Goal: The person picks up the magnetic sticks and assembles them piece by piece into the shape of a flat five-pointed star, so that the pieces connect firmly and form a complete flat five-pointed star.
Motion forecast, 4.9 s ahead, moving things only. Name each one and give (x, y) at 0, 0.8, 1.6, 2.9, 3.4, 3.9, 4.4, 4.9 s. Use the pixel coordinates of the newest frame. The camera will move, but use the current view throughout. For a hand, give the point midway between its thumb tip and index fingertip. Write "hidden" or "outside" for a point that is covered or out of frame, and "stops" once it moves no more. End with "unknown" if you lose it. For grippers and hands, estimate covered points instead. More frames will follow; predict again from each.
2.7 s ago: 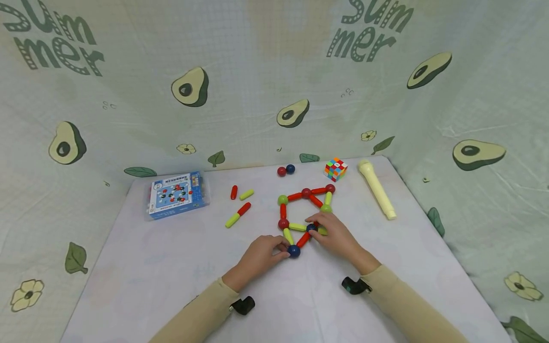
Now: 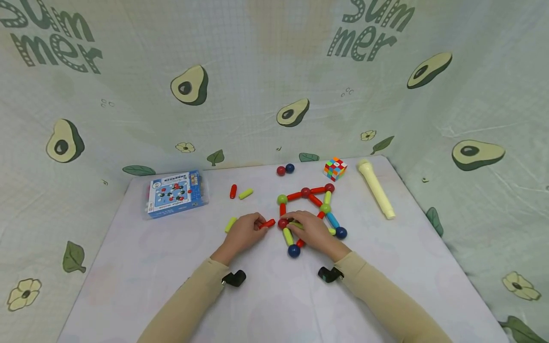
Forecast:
red magnetic stick: (268, 224) (271, 227) (272, 228) (272, 236) stops
lime green magnetic stick: (231, 225) (231, 225) (231, 225) (234, 221) (250, 215) (259, 214) (263, 213) (264, 213)
left hand: (267, 230) (270, 231) (271, 230) (237, 221) (256, 216) (265, 215) stops
right hand: (286, 225) (286, 225) (286, 232) (286, 239) stops

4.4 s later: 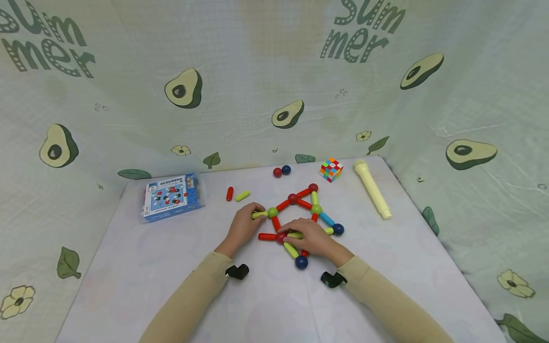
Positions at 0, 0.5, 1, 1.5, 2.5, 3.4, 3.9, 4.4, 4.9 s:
red magnetic ball: (277, 172) (277, 172) (277, 172) (277, 172) (277, 172) (277, 172) (275, 175) (267, 185) (260, 197)
left hand: (265, 216) (264, 217) (263, 219) (263, 204) (274, 180) (280, 174) (278, 178) (271, 188) (264, 199)

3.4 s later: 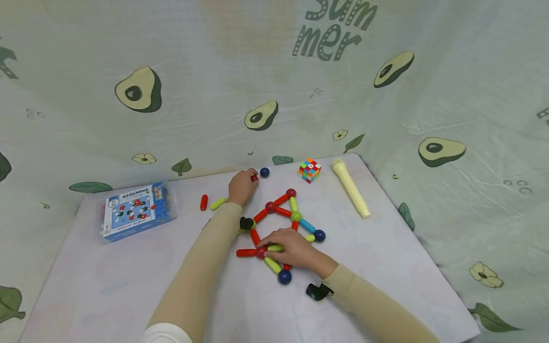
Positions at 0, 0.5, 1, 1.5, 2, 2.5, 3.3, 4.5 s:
red magnetic ball: (254, 176) (252, 180) (244, 191) (237, 204) (227, 217) (223, 224) (223, 224) (224, 230)
left hand: (257, 178) (255, 182) (248, 193) (241, 206) (231, 219) (226, 225) (226, 225) (228, 230)
right hand: (261, 255) (261, 256) (261, 256) (262, 255) (262, 255) (262, 247) (246, 229) (251, 225)

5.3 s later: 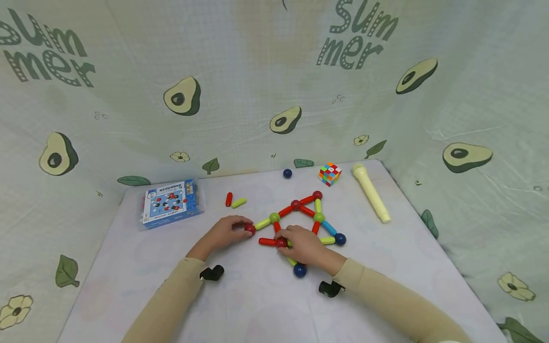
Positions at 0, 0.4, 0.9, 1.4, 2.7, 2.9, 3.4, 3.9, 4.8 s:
red magnetic stick: (268, 242) (268, 242) (268, 242) (268, 242) (268, 246) (271, 253) (293, 258) (297, 261) (297, 261)
lime green magnetic stick: (262, 224) (262, 224) (262, 224) (262, 224) (264, 232) (264, 241) (279, 251) (284, 253) (284, 253)
red magnetic ball: (250, 229) (251, 233) (254, 236) (254, 235) (254, 244) (256, 254) (280, 268) (286, 269) (286, 269)
left hand: (252, 232) (254, 236) (255, 238) (255, 238) (257, 242) (258, 239) (273, 239) (275, 241) (236, 204)
right hand: (278, 249) (278, 248) (277, 248) (277, 247) (281, 252) (285, 257) (300, 253) (282, 243) (282, 240)

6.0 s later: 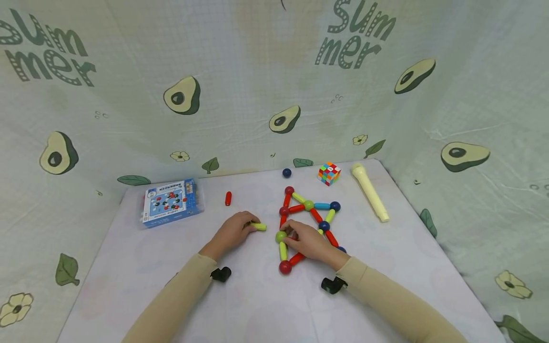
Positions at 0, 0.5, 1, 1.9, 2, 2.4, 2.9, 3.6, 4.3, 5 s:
lime green magnetic stick: (258, 226) (267, 231) stops
red magnetic stick: (228, 198) (228, 198) (228, 198) (228, 198) (228, 198) (228, 198) (231, 199) (265, 213) (273, 212) (272, 214)
left hand: (258, 229) (267, 234) (269, 233) (245, 214) (235, 209) (225, 201) (229, 203) (264, 216) (272, 214) (270, 217)

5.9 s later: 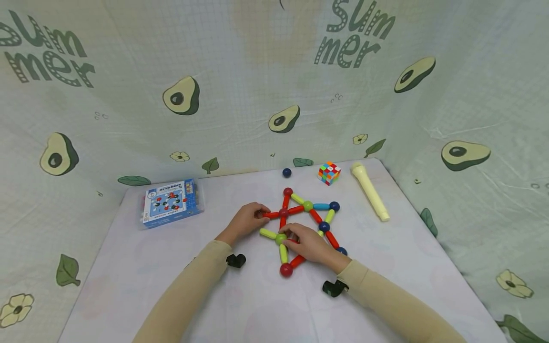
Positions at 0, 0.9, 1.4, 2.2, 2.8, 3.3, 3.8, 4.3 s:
dark blue magnetic ball: (287, 172) (287, 172) (287, 172) (287, 171) (280, 173) (265, 184) (258, 198) (257, 215)
left hand: (270, 219) (269, 189) (278, 178) (288, 171) (282, 175) (267, 184) (260, 200) (259, 217)

